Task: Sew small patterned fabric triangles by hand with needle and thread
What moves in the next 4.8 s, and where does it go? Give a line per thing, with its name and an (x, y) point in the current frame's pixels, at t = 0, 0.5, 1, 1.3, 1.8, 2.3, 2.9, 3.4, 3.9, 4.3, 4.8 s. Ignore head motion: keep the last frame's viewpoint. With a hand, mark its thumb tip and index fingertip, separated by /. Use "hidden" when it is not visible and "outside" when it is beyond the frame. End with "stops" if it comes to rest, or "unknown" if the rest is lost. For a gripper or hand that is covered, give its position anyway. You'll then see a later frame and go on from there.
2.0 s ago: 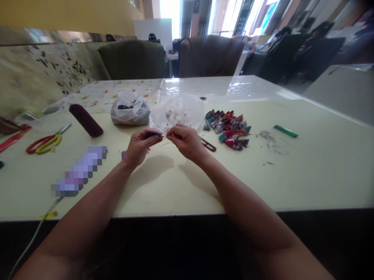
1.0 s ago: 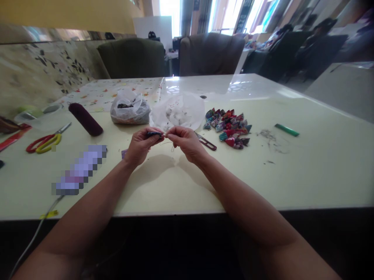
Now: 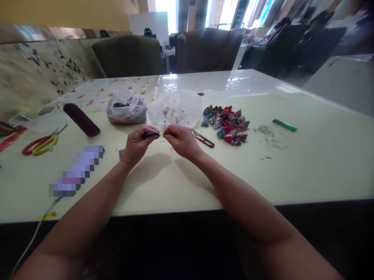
right hand: (166, 136)/(166, 140) (163, 136)/(165, 138) (162, 135)/(165, 136) (166, 130)/(168, 132) (162, 134)/(165, 138) stops

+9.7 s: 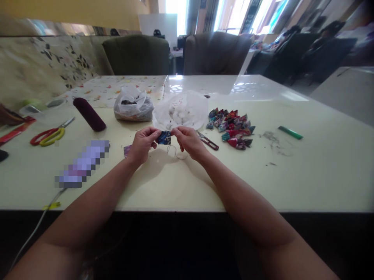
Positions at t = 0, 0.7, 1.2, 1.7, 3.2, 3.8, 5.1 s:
right hand: (171, 130)/(173, 138) (171, 132)/(172, 135) (170, 132)/(172, 135) (171, 133)/(171, 137) (171, 135)/(171, 139) (168, 134)/(172, 136) (167, 140)/(169, 144)

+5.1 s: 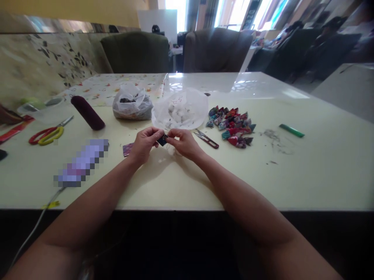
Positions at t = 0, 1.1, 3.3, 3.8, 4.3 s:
dark blue patterned fabric piece: (162, 139) (159, 137) (172, 150) (170, 150) hidden
needle with dark thread: (167, 137) (164, 133) (177, 150) (177, 150) hidden
left hand: (165, 132)/(161, 135) (162, 127)/(156, 132) (172, 144)/(172, 146) (170, 143)/(170, 146) unknown

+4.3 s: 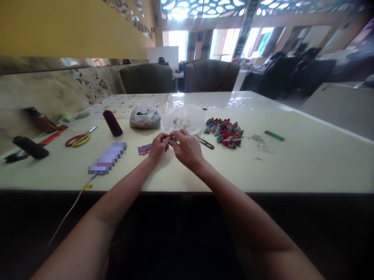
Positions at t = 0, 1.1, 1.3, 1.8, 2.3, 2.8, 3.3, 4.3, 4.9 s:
dark blue patterned fabric piece: hidden (167, 137) (167, 137) (169, 136) (168, 137) (164, 135) (162, 135) (158, 136) (170, 143)
needle with dark thread: hidden hidden hidden hidden (175, 139) (173, 138) (161, 156) (173, 147) (173, 147)
right hand: (171, 142)/(168, 140) (174, 139)/(171, 137) (173, 141)/(170, 138) (172, 145)/(168, 138) (173, 139)/(175, 133) (173, 138)/(175, 142) (162, 158)/(164, 160) (177, 132)/(175, 132) (177, 132)/(179, 133)

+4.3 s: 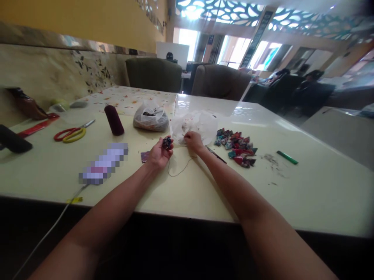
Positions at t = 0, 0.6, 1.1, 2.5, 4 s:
dark blue patterned fabric piece: (167, 143) (180, 153) (180, 157) (177, 155) (180, 150)
tuft of white stuffing: (185, 140) (190, 146) (185, 148) (180, 150) (184, 147)
left hand: (162, 137)/(170, 136) (179, 145)/(184, 143) (182, 149)/(184, 149) (178, 147)/(182, 148) (175, 143)/(180, 145)
right hand: (186, 139)/(184, 140) (191, 142)/(192, 143) (189, 146)/(187, 147) (181, 153)/(181, 150) (185, 149)/(186, 152)

